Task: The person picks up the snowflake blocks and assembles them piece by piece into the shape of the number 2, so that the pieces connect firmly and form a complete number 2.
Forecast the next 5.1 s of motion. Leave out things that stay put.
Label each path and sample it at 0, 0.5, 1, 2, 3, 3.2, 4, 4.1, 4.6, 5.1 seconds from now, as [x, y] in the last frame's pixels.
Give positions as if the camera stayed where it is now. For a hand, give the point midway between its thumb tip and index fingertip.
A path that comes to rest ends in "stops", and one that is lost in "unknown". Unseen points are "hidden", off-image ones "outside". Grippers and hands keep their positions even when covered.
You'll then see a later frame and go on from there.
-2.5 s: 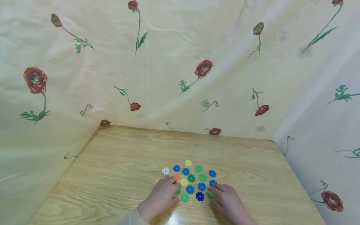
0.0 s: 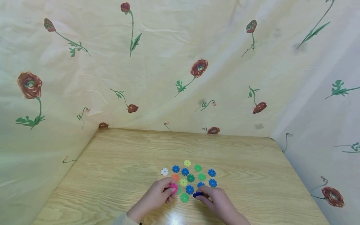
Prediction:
pink snowflake block: [174, 187] [182, 193] [184, 196] [181, 195] [173, 191] [172, 191] [171, 191] [172, 191] [174, 192] [176, 194]
dark navy snowflake block: [198, 194] [193, 193] [190, 196] [189, 197] [181, 192] [180, 192] [180, 193] [180, 193] [182, 193] [184, 195]
green snowflake block: hidden hidden hidden hidden [211, 193] [212, 192] [211, 191] [208, 191] [196, 195] [192, 195]
left hand: [182, 191] [190, 195] [191, 198] [197, 198] [188, 194] [187, 194] [187, 194] [187, 194] [189, 195] [191, 198]
right hand: [201, 197] [197, 195] [196, 197] [193, 195] [213, 195] [215, 195] [213, 195] [210, 194] [201, 196] [198, 197]

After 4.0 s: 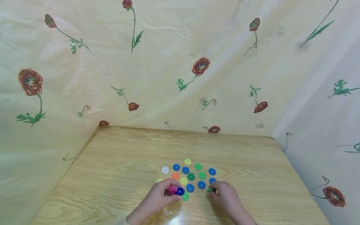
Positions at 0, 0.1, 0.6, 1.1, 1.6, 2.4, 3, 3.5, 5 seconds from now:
green snowflake block: [212, 190] [209, 190] [197, 193] [192, 194] [191, 195] [191, 194] [188, 193] [184, 190] [183, 186]
left hand: [188, 193] [188, 193] [190, 194] [192, 196] [193, 197] [195, 198] [192, 196] [188, 193] [189, 186]
right hand: [214, 194] [210, 193] [202, 195] [199, 196] [197, 197] [195, 198] [198, 195] [206, 188] [201, 190]

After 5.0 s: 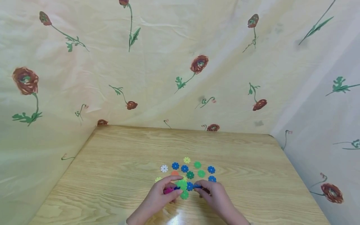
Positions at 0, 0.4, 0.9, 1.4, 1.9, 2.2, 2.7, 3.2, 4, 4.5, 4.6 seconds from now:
green snowflake block: [182, 185] [184, 186] [184, 186] [184, 188] [183, 190] [184, 190] [178, 190] [171, 187] stops
blue snowflake block: [197, 186] [194, 188] [193, 189] [191, 191] [190, 192] [190, 192] [186, 192] [180, 189] stops
left hand: [188, 184] [190, 186] [190, 186] [191, 188] [190, 190] [190, 190] [191, 191] [184, 189] stops
right hand: [200, 188] [197, 190] [197, 190] [196, 191] [195, 193] [195, 193] [189, 192] [192, 194] stops

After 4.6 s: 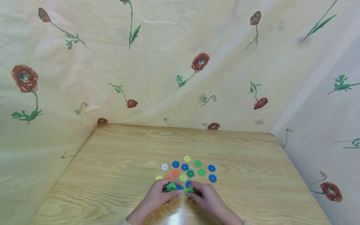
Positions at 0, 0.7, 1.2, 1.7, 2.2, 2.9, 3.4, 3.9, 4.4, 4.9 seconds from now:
blue snowflake block: [179, 187] [181, 193] [180, 192] [177, 193] [172, 187] [174, 189] [174, 188] hidden hidden hidden
green snowflake block: [189, 191] [187, 193] [186, 193] [184, 191] [180, 187] [182, 189] [182, 187] [179, 183] [181, 186] [182, 188]
right hand: [193, 195] [194, 196] [192, 196] [189, 193] [196, 187] [195, 188] [195, 191] stops

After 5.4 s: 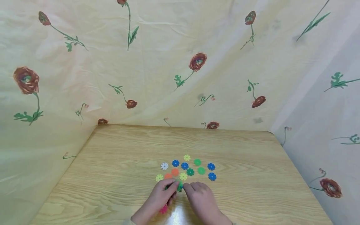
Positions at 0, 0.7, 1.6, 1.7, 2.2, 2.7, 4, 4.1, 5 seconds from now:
pink snowflake block: [164, 209] [165, 212] [165, 211] [165, 211] [165, 211] [167, 212] [164, 219] [164, 219] [165, 221]
dark navy snowflake block: hidden [165, 207] [164, 204] [164, 204] [164, 205] [166, 206] [164, 212] stops
green snowflake block: hidden hidden [165, 197] [165, 196] [166, 200] hidden hidden hidden [166, 206]
green snowflake block: [180, 187] [173, 184] [168, 181] [168, 181] [170, 182] [173, 185] [174, 191] stops
blue snowflake block: [212, 177] [212, 177] [213, 177] [213, 177] [210, 180] [193, 184] [188, 190] stops
left hand: [184, 188] [187, 185] [182, 180] [181, 179] [185, 182] [188, 184] [189, 194] stops
right hand: [193, 188] [194, 184] [218, 178] [219, 178] [213, 182] [197, 185] [192, 191] stops

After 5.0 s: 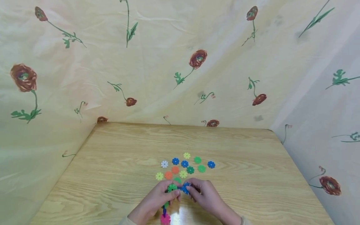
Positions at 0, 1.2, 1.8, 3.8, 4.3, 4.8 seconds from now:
pink snowflake block: [165, 219] [166, 218] [164, 213] [165, 207] [162, 199] [161, 184]
dark navy snowflake block: [164, 212] [165, 211] [163, 206] [165, 200] [164, 192] [165, 178]
green snowflake block: [167, 204] [166, 203] hidden [165, 192] [165, 184] [168, 172]
blue snowflake block: hidden hidden hidden [169, 187] [171, 181] [175, 171]
green snowflake block: [172, 188] [172, 188] [169, 186] [175, 182] [177, 178] [182, 171]
blue snowflake block: [180, 188] [180, 188] [178, 186] [182, 183] [183, 179] [186, 175]
blue snowflake block: [186, 188] [186, 188] [187, 185] [188, 184] [190, 182] [191, 180]
right hand: [190, 189] [188, 188] [191, 185] [193, 180] [195, 179] [198, 178]

